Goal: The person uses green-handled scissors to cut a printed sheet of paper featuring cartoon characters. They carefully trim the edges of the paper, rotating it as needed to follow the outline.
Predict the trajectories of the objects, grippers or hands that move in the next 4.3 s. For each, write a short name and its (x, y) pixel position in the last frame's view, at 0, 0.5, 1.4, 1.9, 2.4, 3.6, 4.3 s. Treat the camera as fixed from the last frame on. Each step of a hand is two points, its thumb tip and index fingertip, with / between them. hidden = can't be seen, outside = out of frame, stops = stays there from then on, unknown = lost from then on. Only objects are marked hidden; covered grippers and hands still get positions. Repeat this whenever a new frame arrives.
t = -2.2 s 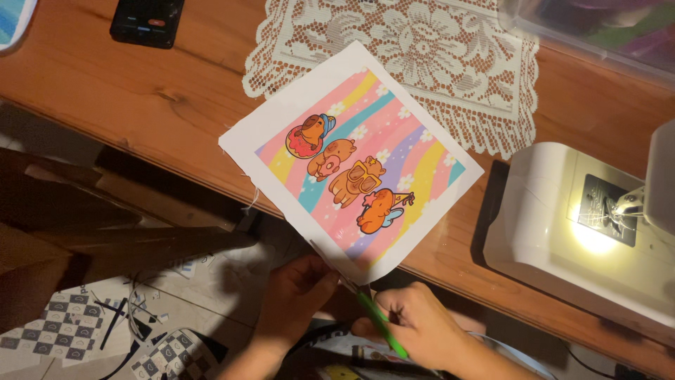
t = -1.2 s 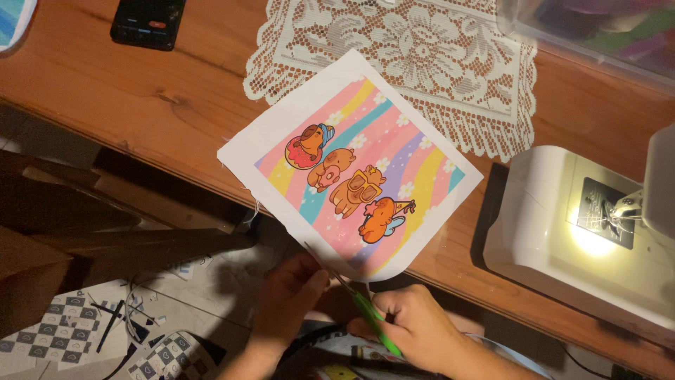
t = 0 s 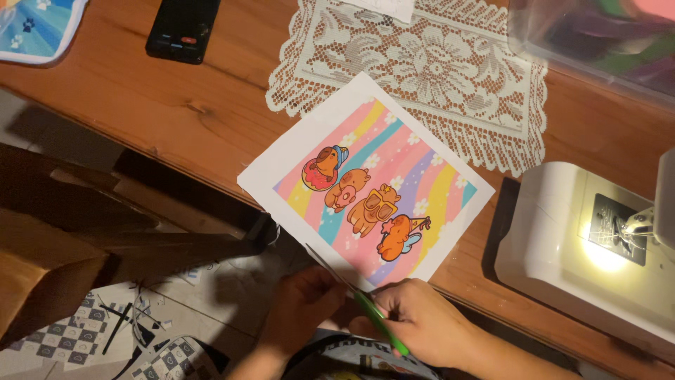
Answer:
colorful cartoon capybara printed sheet: (366, 192) (356, 194) (347, 199) (347, 199) stops
green-handled scissors: (361, 298) (355, 295) (346, 288) (342, 283) (335, 276) (316, 263) (306, 261)
left hand: (342, 292)/(343, 295) (323, 269)/(318, 283) (327, 274)/(326, 286) (331, 274)/(329, 280) (334, 272)/(327, 283) (337, 278)/(339, 271) (343, 283)/(340, 281)
right hand: (361, 322)/(396, 341) (350, 320)/(395, 331) (337, 311)/(380, 333) (333, 303)/(377, 327) (366, 300)/(373, 324) (306, 286)/(358, 305) (289, 281)/(355, 305)

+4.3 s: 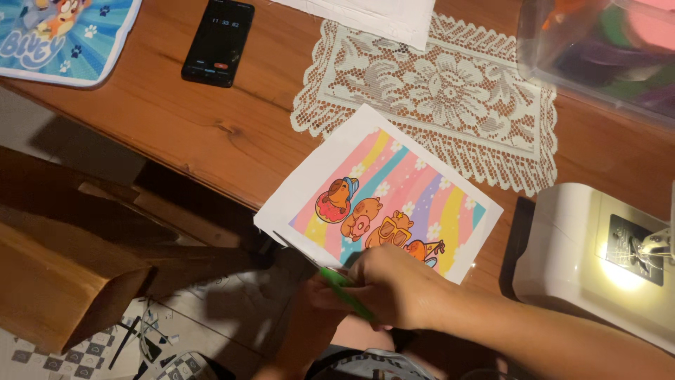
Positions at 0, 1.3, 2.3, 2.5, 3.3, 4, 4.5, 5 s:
colorful cartoon capybara printed sheet: (379, 216) (376, 216) (383, 215) (388, 213) (396, 189) (388, 175) (384, 179) (383, 183)
green-handled scissors: (329, 277) (305, 270) (296, 266) (308, 267) (481, 209) (432, 345) (390, 326) (388, 329)
left hand: (360, 299)/(356, 298) (359, 301)/(349, 314) (353, 295)/(346, 277) (304, 302)/(307, 291) (283, 247)/(301, 246) (341, 262)/(349, 246) (354, 280)/(356, 286) (357, 284)/(356, 292)
right hand: (312, 296)/(377, 321) (290, 298)/(352, 311) (285, 287)/(336, 290) (320, 309)/(323, 296) (458, 226)/(475, 228) outside/(445, 374) (383, 358)/(417, 364) (380, 359)/(415, 368)

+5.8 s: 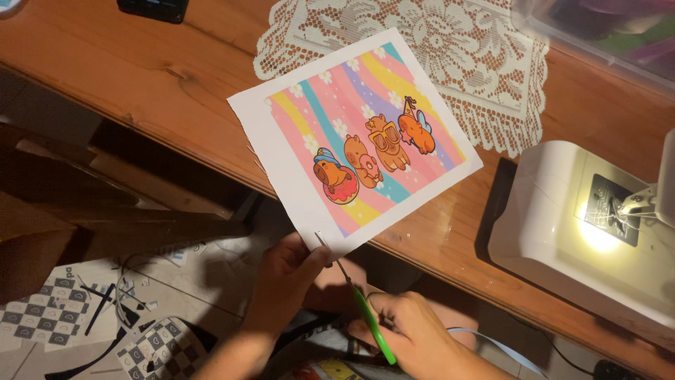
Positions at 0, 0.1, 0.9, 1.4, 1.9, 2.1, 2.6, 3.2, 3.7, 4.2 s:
colorful cartoon capybara printed sheet: (355, 138) (356, 138) (359, 145) (357, 147) (358, 151) (358, 152) (358, 156) (357, 159) stops
green-handled scissors: (359, 296) (359, 296) (359, 295) (357, 293) (353, 289) (350, 286) (350, 285) (348, 283) (344, 277) (342, 275)
left hand: (327, 251)/(328, 256) (325, 250)/(328, 257) (328, 257)/(330, 269) (327, 260)/(330, 267) (321, 253)/(325, 253) (323, 254)/(324, 257) (323, 259)/(328, 259) (312, 263)/(315, 253) (315, 248)/(320, 248) (314, 247)/(320, 242)
right hand: (350, 327)/(379, 335) (349, 326)/(378, 338) (349, 321)/(384, 338) (348, 318)/(383, 336) (341, 314)/(375, 334) (341, 316)/(381, 327) (337, 309)/(373, 332) (339, 307)/(377, 320) (333, 302)/(372, 315) (334, 299)/(373, 315)

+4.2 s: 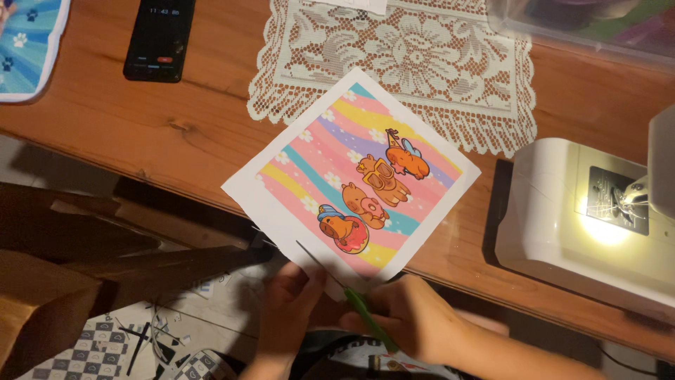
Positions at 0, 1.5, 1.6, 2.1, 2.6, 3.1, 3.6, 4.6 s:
green-handled scissors: (351, 296) (341, 285) (339, 284) (330, 279) (328, 277) (328, 276) (318, 270) (297, 259)
left hand: (323, 270)/(328, 265) (311, 265)/(319, 256) (311, 266)/(319, 263) (315, 265)/(322, 256) (295, 256)/(303, 238) (295, 257)/(304, 247) (296, 259)/(302, 261) (301, 265)/(307, 258)
right hand: (345, 320)/(385, 333) (333, 308)/(370, 319) (330, 308)/(374, 320) (324, 300)/(365, 309) (319, 300)/(366, 314) (319, 300)/(363, 309) (312, 293)/(359, 305) (284, 284)/(344, 304)

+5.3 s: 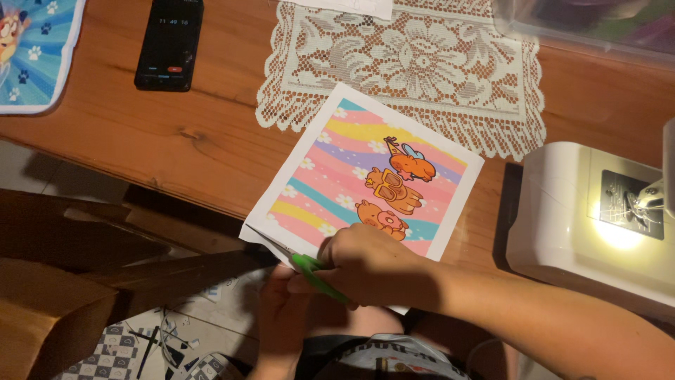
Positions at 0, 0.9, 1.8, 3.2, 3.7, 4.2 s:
colorful cartoon capybara printed sheet: (362, 201) (366, 199) (369, 169) (384, 207) (384, 216) (389, 219)
green-handled scissors: (298, 262) (308, 258) (585, 275) (442, 286) (453, 294) (449, 294)
left hand: (309, 273)/(316, 270) (310, 293)/(310, 296) (407, 274)/(421, 254) (406, 279)/(416, 278) (403, 278)/(401, 273) (416, 277)/(412, 284)
right hand: (290, 285)/(343, 303) (300, 289)/(329, 291) (553, 317)/(528, 302) (456, 320)/(476, 308) (466, 331)/(491, 316) (469, 323)/(486, 316)

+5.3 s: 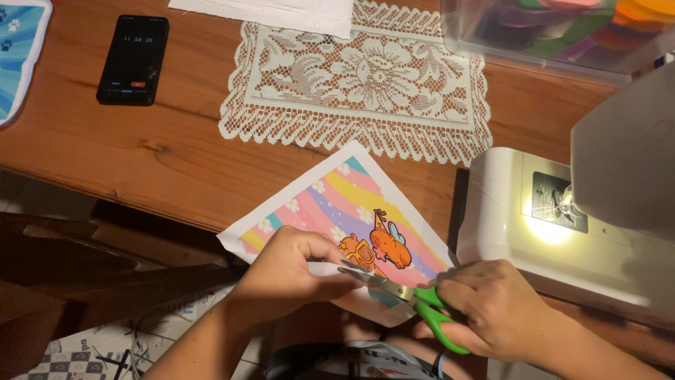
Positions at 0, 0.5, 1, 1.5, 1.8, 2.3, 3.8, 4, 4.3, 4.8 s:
colorful cartoon capybara printed sheet: (341, 236) (345, 244) (349, 248) (337, 227) (333, 204) (277, 204) (298, 192) (297, 192) (302, 199) (304, 202)
green-handled scissors: (412, 297) (417, 298) (432, 323) (389, 263) (386, 250) (340, 239) (380, 256) (374, 254) (371, 256) (378, 260)
left hand: (359, 282)/(344, 283) (362, 295)/(352, 294) (353, 285)/(343, 284) (298, 195)/(297, 192) (272, 147)/(296, 140) (192, 224)/(198, 220) (324, 248)/(335, 249) (323, 256)/(334, 253) (319, 261)/(334, 257) (331, 263)/(338, 261)
right hand: (437, 329)/(451, 313) (438, 330)/(460, 309) (453, 368)/(465, 338) (376, 305)/(399, 250) (370, 291)/(391, 242) (331, 283)/(343, 229) (389, 293)/(418, 261) (384, 294)/(414, 259) (378, 293)/(411, 262) (393, 290)/(421, 268)

